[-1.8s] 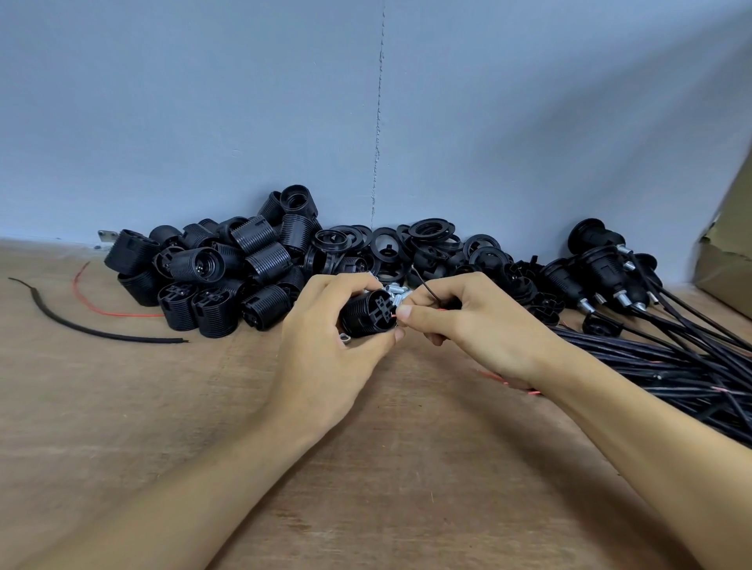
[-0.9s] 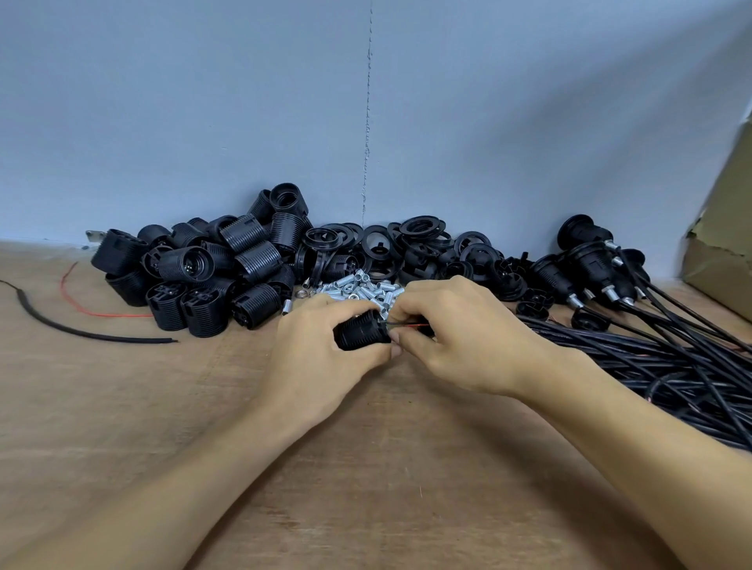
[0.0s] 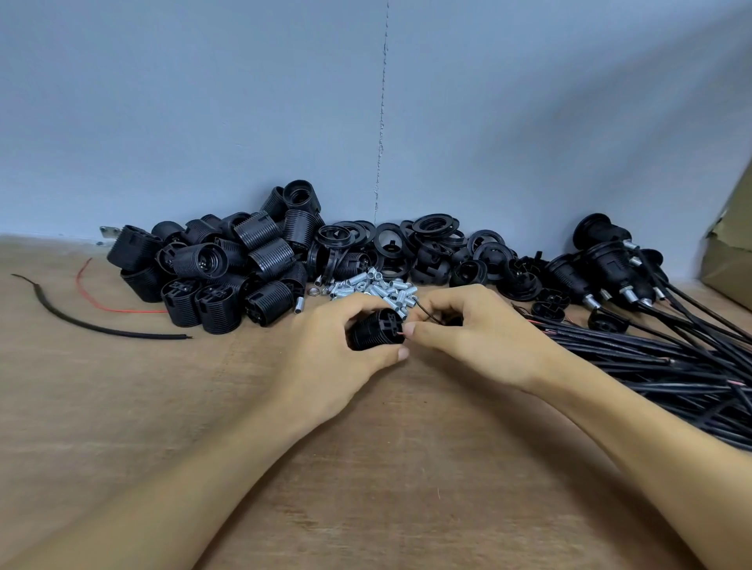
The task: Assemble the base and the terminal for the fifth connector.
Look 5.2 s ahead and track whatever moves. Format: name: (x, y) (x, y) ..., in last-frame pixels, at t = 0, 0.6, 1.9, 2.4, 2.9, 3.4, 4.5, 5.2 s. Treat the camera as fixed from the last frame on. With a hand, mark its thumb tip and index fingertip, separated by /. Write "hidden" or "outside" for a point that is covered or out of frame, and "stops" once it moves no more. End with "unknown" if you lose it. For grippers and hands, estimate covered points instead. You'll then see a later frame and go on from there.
black threaded socket body: (375, 330) (373, 313) (369, 326) (373, 329) (371, 330) (376, 333) stops
black socket base cap: (452, 320) (452, 324) (437, 331) (441, 334) (451, 331) (451, 334) (450, 337) (447, 340)
black cable with red and black wires: (431, 317) (427, 316) (423, 323) (427, 326) (428, 325) (425, 326) (426, 330) (423, 334)
left hand: (407, 350)/(397, 311) (392, 333)/(376, 289) (396, 341)/(391, 298) (412, 346)/(396, 301) (406, 347)/(395, 298) (407, 354)/(397, 326) (408, 352)/(397, 334) (404, 360)/(402, 327)
right hand: (402, 327)/(413, 342) (399, 325)/(404, 338) (398, 328)/(405, 342) (403, 329)/(410, 339) (398, 331)/(407, 340) (404, 326)/(413, 345) (403, 334)/(412, 353) (401, 339)/(404, 356)

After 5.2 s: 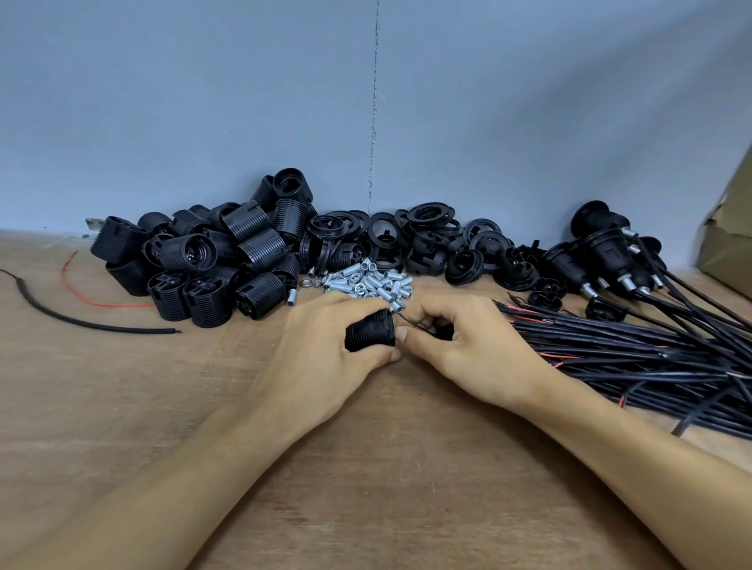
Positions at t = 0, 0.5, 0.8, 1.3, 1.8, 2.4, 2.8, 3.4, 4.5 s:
black threaded socket body: (370, 330) (372, 331) (369, 324) (364, 312) (367, 313) (368, 313) (368, 316) (378, 338) (378, 337)
black socket base cap: (444, 331) (444, 333) (443, 330) (435, 344) (437, 354) (438, 356) (440, 359) (440, 368) (442, 367)
black cable with red and black wires: (419, 326) (420, 326) (416, 320) (405, 324) (396, 323) (406, 329) (398, 327) (405, 342) (407, 341)
left hand: (400, 352)/(398, 318) (402, 353)/(400, 321) (399, 344)/(387, 304) (393, 332)/(378, 289) (396, 330)/(384, 289) (394, 332)/(385, 291) (380, 334)/(385, 293) (402, 359)/(403, 313) (406, 362)/(403, 320)
right hand: (397, 331)/(400, 348) (397, 330)/(406, 345) (392, 325)/(400, 334) (407, 305)/(403, 302) (402, 310)/(401, 322) (403, 313)/(401, 325) (401, 311)/(403, 327) (409, 322)/(408, 336) (405, 319)/(409, 341)

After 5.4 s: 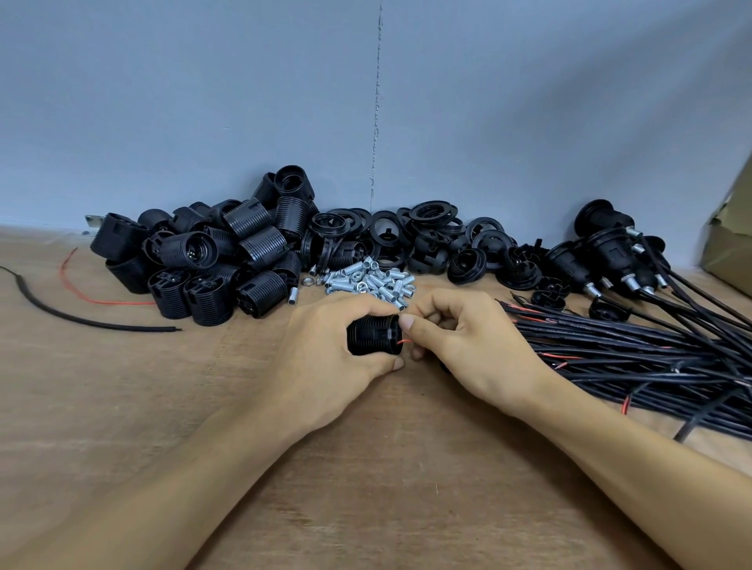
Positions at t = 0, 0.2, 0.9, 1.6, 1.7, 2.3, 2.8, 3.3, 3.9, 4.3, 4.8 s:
black threaded socket body: (375, 335) (374, 331) (374, 331) (378, 334) (379, 333) (364, 320) (371, 313) (363, 300) (352, 291) (373, 298) (377, 299)
black socket base cap: hidden hidden hidden hidden hidden (452, 351) (438, 327) (428, 319) (413, 305) stops
black cable with red and black wires: (405, 341) (404, 336) (404, 334) (407, 339) (407, 339) (404, 317) (416, 312) (412, 308) (396, 302) (403, 300) (473, 345)
left hand: (406, 361)/(402, 313) (406, 357)/(402, 313) (405, 355)/(402, 309) (409, 360)/(414, 308) (411, 360)/(416, 312) (400, 337)/(381, 282) (407, 333)/(393, 288) (394, 325)/(394, 279) (383, 313)/(370, 270) (411, 327)/(398, 276) (435, 321)/(396, 275)
right hand: (402, 318)/(407, 335) (402, 316)/(405, 334) (404, 313)/(408, 326) (408, 315)/(411, 337) (409, 315)/(411, 336) (413, 329)/(409, 295) (427, 344)/(399, 316) (431, 310)/(402, 309) (417, 307)/(412, 292) (414, 306)/(403, 295) (419, 317)/(413, 301)

